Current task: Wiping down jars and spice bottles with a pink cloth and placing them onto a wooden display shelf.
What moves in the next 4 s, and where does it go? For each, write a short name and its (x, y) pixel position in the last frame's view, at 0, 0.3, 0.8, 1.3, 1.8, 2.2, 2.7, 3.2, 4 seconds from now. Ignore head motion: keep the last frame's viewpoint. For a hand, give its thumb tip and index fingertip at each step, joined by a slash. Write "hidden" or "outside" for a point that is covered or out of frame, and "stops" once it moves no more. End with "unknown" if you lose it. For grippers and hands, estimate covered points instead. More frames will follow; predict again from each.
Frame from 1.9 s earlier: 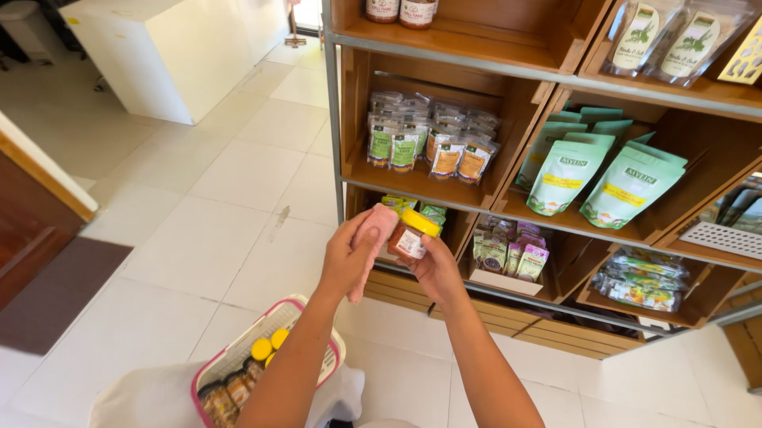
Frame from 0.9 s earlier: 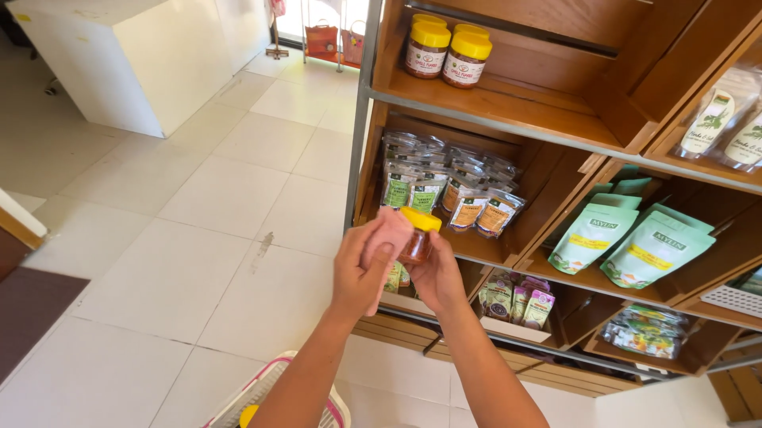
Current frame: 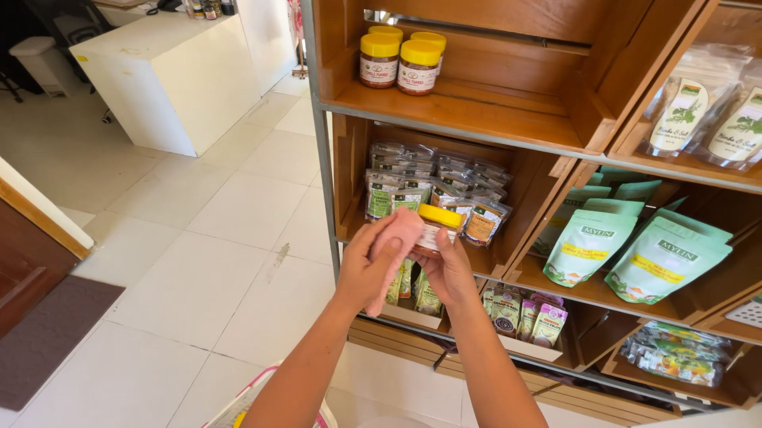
pink cloth: (400, 238) (396, 260) (372, 271) (347, 217) (363, 32) (372, 24) (354, 12) (354, 14) (327, 166)
yellow-lidded jar: (436, 228) (437, 226) (399, 211) (392, 151) (425, 28) (430, 17) (393, 11) (385, 1) (325, 5)
left hand: (399, 240)/(397, 215) (396, 240)/(395, 217) (367, 238)/(382, 231) (352, 192)/(368, 178) (368, 59)/(385, 39) (400, 47)/(393, 40) (369, 39)/(371, 26) (367, 42)/(370, 24) (311, 172)/(311, 140)
right hand: (448, 228)/(432, 223) (453, 220)/(438, 217) (399, 230)/(423, 201) (415, 171)/(436, 141) (428, 47)/(446, 25) (423, 28)/(450, 10) (387, 25)/(412, 3) (388, 23)/outside (358, 172)/(351, 171)

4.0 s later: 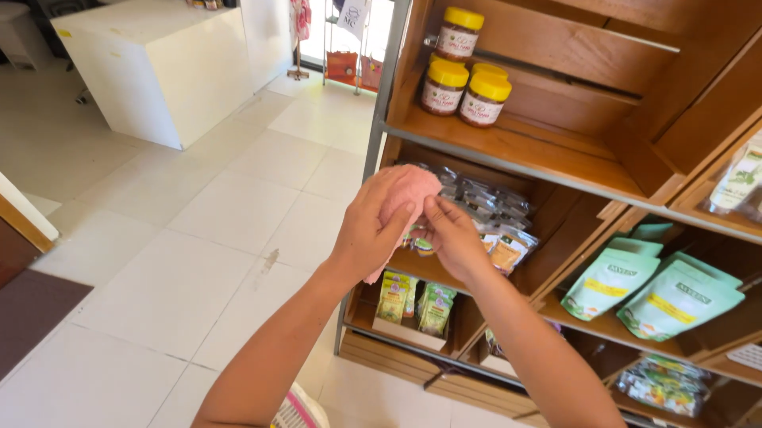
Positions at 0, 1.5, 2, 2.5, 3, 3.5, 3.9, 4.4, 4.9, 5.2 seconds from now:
pink cloth: (408, 196) outside outside outside outside outside outside outside outside outside
yellow-lidded jar: hidden outside outside outside outside outside outside outside outside (438, 423)
left hand: (409, 206)/(410, 171) outside outside outside outside outside outside outside outside outside
right hand: (431, 201)/(418, 199) outside outside outside outside/(257, 425) outside outside/(287, 425) outside/(351, 423) outside/(417, 422) outside/(443, 383)

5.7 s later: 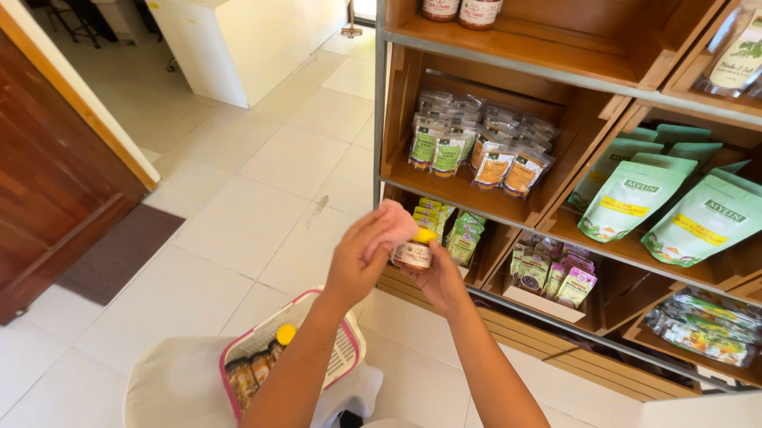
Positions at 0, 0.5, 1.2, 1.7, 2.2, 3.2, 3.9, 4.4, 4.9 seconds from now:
pink cloth: (393, 226) (375, 192) (400, 147) (440, 147) (433, 157) (405, 212) outside outside outside
yellow-lidded jar: (414, 250) (387, 182) (427, 156) (459, 152) (457, 156) (437, 151) outside outside outside
left hand: (386, 246)/(392, 222) (367, 212)/(377, 191) (393, 166)/(402, 140) (429, 168)/(444, 142) (424, 178)/(435, 154) (413, 194)/(425, 186) outside outside outside
right hand: (434, 241)/(417, 236) (411, 191)/(398, 192) (454, 162)/(434, 167) (485, 156)/(460, 158) (463, 168)/(456, 162) (434, 172)/(467, 155) outside outside outside

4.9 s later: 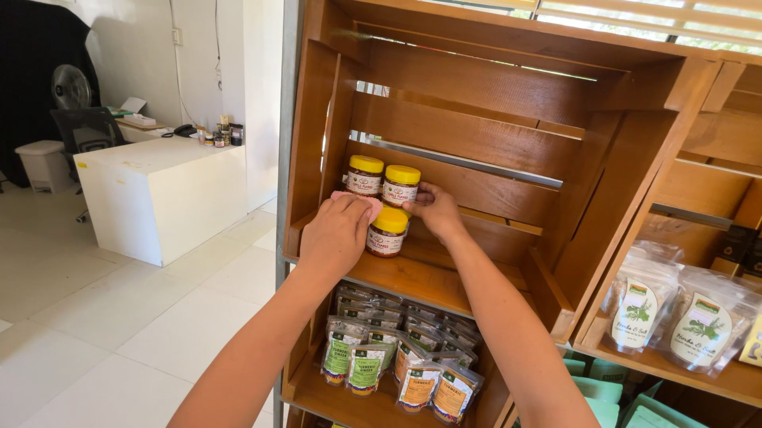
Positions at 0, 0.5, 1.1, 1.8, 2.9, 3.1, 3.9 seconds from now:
pink cloth: (362, 203) (317, 260) (235, 405) outside outside outside outside
left hand: (369, 211)/(370, 209) (321, 270)/(327, 265) outside/(210, 403) outside outside outside outside
right hand: (403, 206)/(422, 186) (418, 205)/(434, 186) (273, 418)/(264, 397) outside outside outside outside

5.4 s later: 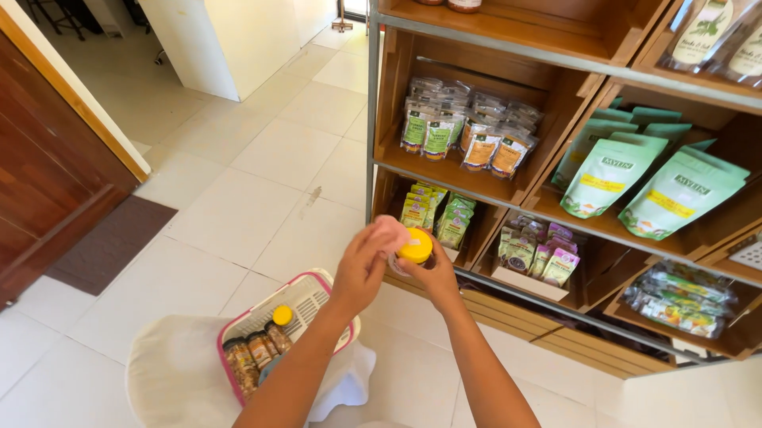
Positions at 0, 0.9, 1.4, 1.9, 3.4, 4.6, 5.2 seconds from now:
pink cloth: (388, 235) (384, 182) (361, 151) (397, 146) (414, 181) (392, 43) outside
yellow-lidded jar: (412, 250) (427, 200) (409, 169) (421, 156) (451, 144) (464, 3) outside
left hand: (382, 255)/(395, 238) (376, 202)/(384, 180) (355, 173)/(360, 151) (386, 170)/(401, 146) (412, 163)/(415, 150) (380, 10)/(397, 12) outside
right hand: (394, 260)/(416, 230) (439, 190)/(427, 188) (427, 157)/(410, 157) (439, 147)/(418, 154) (438, 149)/(458, 131) (458, 12)/outside outside

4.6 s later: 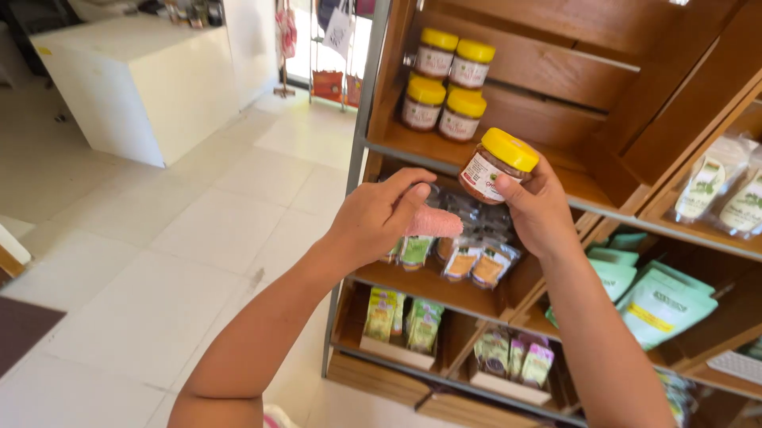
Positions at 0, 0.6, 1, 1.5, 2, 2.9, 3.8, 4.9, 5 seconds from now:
pink cloth: (431, 222) (451, 149) (451, 142) (445, 144) (450, 142) (341, 333) outside outside outside
yellow-lidded jar: (497, 166) (493, 91) (471, 80) (463, 78) (471, 84) (471, 84) hidden hidden hidden
left hand: (421, 189)/(434, 184) (456, 103)/(454, 97) (451, 102)/(454, 93) (444, 108)/(447, 95) (441, 110)/(438, 99) (334, 336)/(338, 311) outside outside outside
right hand: (494, 178)/(510, 141) (488, 101)/(504, 69) (469, 86)/(492, 59) (465, 103)/(478, 78) (481, 118)/(510, 71) (349, 330)/(353, 311) outside outside outside

